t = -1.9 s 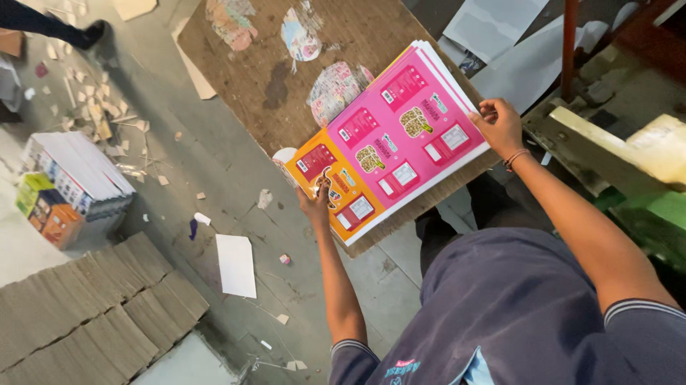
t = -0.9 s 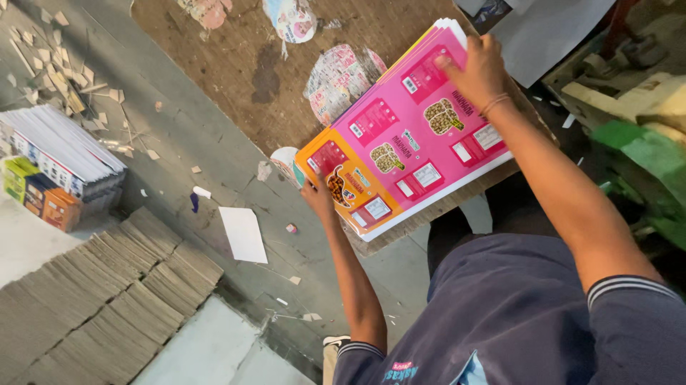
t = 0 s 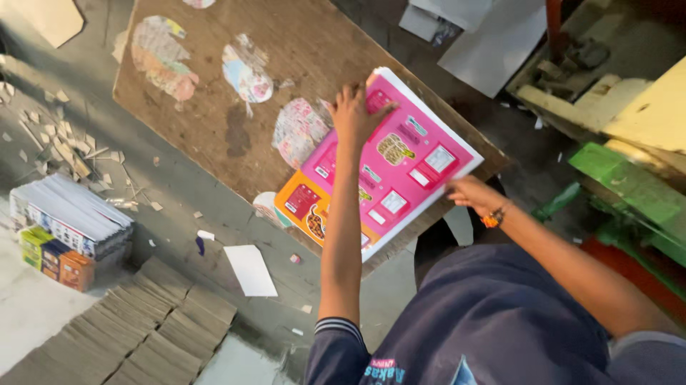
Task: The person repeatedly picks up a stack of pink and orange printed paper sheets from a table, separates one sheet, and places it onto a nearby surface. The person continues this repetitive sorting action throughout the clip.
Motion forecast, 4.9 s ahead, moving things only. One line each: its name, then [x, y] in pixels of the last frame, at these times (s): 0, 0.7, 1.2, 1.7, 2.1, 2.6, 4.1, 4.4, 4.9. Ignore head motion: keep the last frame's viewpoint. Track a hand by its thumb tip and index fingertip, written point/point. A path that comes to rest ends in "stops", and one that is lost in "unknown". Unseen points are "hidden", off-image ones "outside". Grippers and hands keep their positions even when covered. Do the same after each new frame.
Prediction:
stack of pink and orange printed sheets: [377, 166] [374, 167] [378, 196] stops
pink and orange printed sheet: hidden hidden hidden outside [462, 141] [365, 170] [388, 187] [388, 187] hidden
pink and orange printed sheet: hidden hidden hidden hidden outside hidden hidden [519, 81] [372, 163]
left hand: [397, 107]/[365, 81] [337, 239]/[335, 238] [353, 245]/[334, 242] [387, 227]/[357, 213] [369, 202]/[344, 192] [311, 220]/[287, 221] [537, 156]/[533, 132] [403, 156]/[384, 139] [320, 211]/[299, 209]
right hand: [448, 179]/[442, 183] [460, 158]/[464, 150] [487, 255]/[488, 210] outside [584, 167]/[565, 164] [465, 106]/[466, 112] unknown

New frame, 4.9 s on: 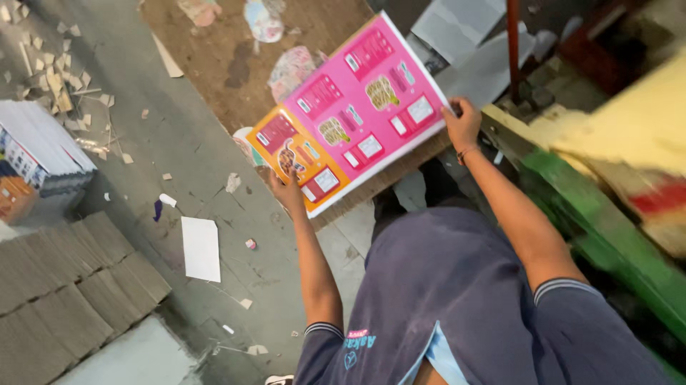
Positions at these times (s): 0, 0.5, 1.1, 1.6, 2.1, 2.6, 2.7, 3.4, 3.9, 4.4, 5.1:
stack of pink and orange printed sheets: [352, 122] [347, 124] [351, 124] [344, 130] [344, 130] [344, 130] [340, 127] [350, 129] [358, 135] [358, 135] [350, 125]
pink and orange printed sheet: [348, 115] [349, 125] [351, 125] [354, 134] hidden hidden hidden hidden hidden hidden hidden
pink and orange printed sheet: hidden hidden hidden hidden [391, 110] [344, 125] [343, 126] [350, 130] [358, 135] [358, 135] hidden
pink and orange printed sheet: hidden hidden hidden hidden outside hidden hidden hidden outside [455, 70] [349, 123]
left hand: [292, 162]/[274, 157] [295, 174]/[275, 174] [295, 172]/[273, 177] [456, 129]/[454, 110] [303, 149]/[279, 134] [283, 160]/[257, 155] [284, 159]/[258, 155] [275, 146]/[271, 159] [323, 130]/[300, 125] [374, 146]/[360, 128] [300, 175]/[267, 178]
right hand: [437, 97]/[445, 92] [430, 121]/[438, 116] [415, 136]/[433, 108] unknown

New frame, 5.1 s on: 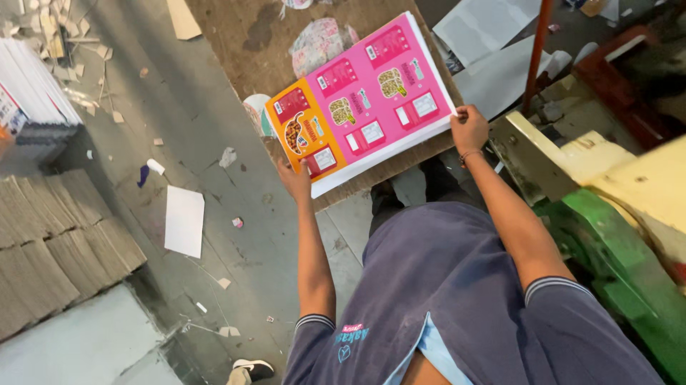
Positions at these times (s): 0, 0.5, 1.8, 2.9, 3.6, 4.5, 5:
stack of pink and orange printed sheets: [359, 105] [360, 107] [361, 121] [376, 113] [376, 116] [363, 112] [367, 116]
pink and orange printed sheet: [359, 102] [360, 107] [361, 121] [377, 113] [377, 117] [362, 114] [366, 120]
left hand: [303, 147]/[270, 146] [336, 188]/[299, 180] [321, 188]/[301, 185] [310, 195]/[344, 197] [303, 212]/[340, 211] [287, 173]/[281, 176] [269, 116]/[280, 129]
right hand: [446, 102]/[454, 96] [441, 126]/[457, 104] [434, 116]/[451, 106] unknown

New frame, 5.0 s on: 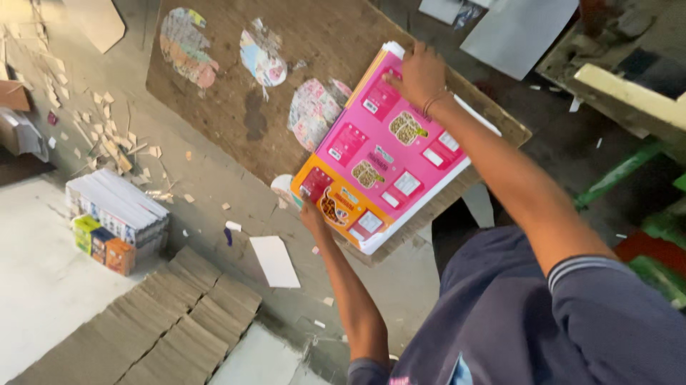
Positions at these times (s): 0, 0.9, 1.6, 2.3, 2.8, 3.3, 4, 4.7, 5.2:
stack of pink and orange printed sheets: [391, 155] [400, 168] [400, 168] [383, 159] [384, 162] [401, 169] stops
pink and orange printed sheet: [391, 155] [409, 174] hidden hidden hidden hidden hidden hidden hidden
pink and orange printed sheet: hidden hidden [414, 176] [385, 171] [386, 167] [401, 169] stops
left hand: [300, 188]/[314, 188] [597, 155]/[594, 130] [335, 214]/[314, 208] [344, 212]/[317, 222] [373, 230]/[361, 237] [369, 229]/[349, 233] [369, 230]/[353, 234] [377, 229]/[341, 229] [520, 198]/[517, 163]

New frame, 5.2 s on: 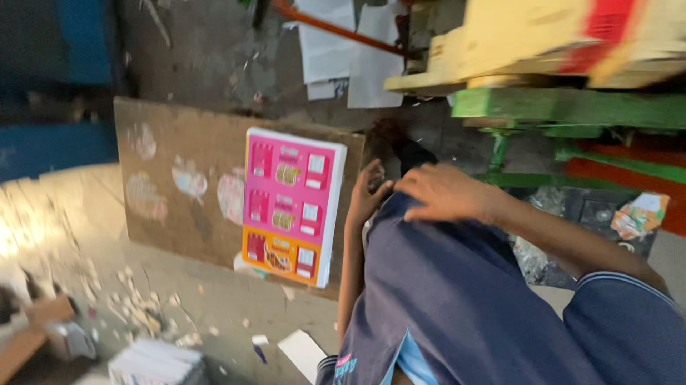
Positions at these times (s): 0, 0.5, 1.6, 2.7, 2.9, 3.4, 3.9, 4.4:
stack of pink and orange printed sheets: [292, 205] [292, 205] [283, 199] [287, 209] [287, 209] [287, 209] [287, 209] [279, 199]
pink and orange printed sheet: hidden outside [285, 198] [287, 209] [287, 209] hidden hidden hidden
pink and orange printed sheet: hidden hidden hidden hidden outside [300, 145] [272, 208] [279, 199]
left hand: [389, 182]/[374, 160] [401, 112]/[382, 88] [263, 258]/[241, 271] [337, 181]/[331, 175] [373, 139]/[360, 124] [267, 226]/[254, 228] [260, 268]/[246, 277] [277, 256]/[262, 267]
right hand: [410, 221]/[399, 188] outside [317, 143]/[317, 134] outside outside [391, 123]/[388, 121] [312, 152]/[310, 136] [321, 148]/[319, 135]

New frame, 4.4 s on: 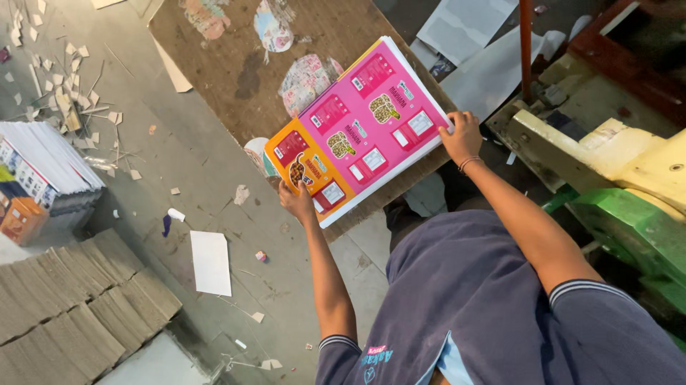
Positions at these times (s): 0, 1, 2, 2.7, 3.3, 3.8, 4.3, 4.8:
stack of pink and orange printed sheets: [359, 130] [384, 146] [370, 143] [382, 138] [428, 178] [428, 178] [428, 178] [384, 137]
pink and orange printed sheet: [359, 130] [384, 146] hidden hidden hidden hidden hidden hidden
pink and orange printed sheet: hidden outside [364, 135] [366, 134] [383, 144] hidden hidden hidden
pink and orange printed sheet: hidden hidden hidden hidden outside [437, 64] [358, 124] [359, 135]
left hand: [299, 175]/[277, 173] [549, 140]/[544, 112] [302, 177]/[269, 175] [304, 170]/[273, 170] [509, 150]/[506, 125] [360, 143]/[342, 130] [297, 175]/[275, 165] [308, 188]/[280, 184]
right hand: [435, 120]/[446, 107] outside [439, 115]/[447, 103] [438, 123]/[458, 99] outside [553, 148]/[533, 141] [445, 102]/[442, 103] [436, 120]/[445, 112]

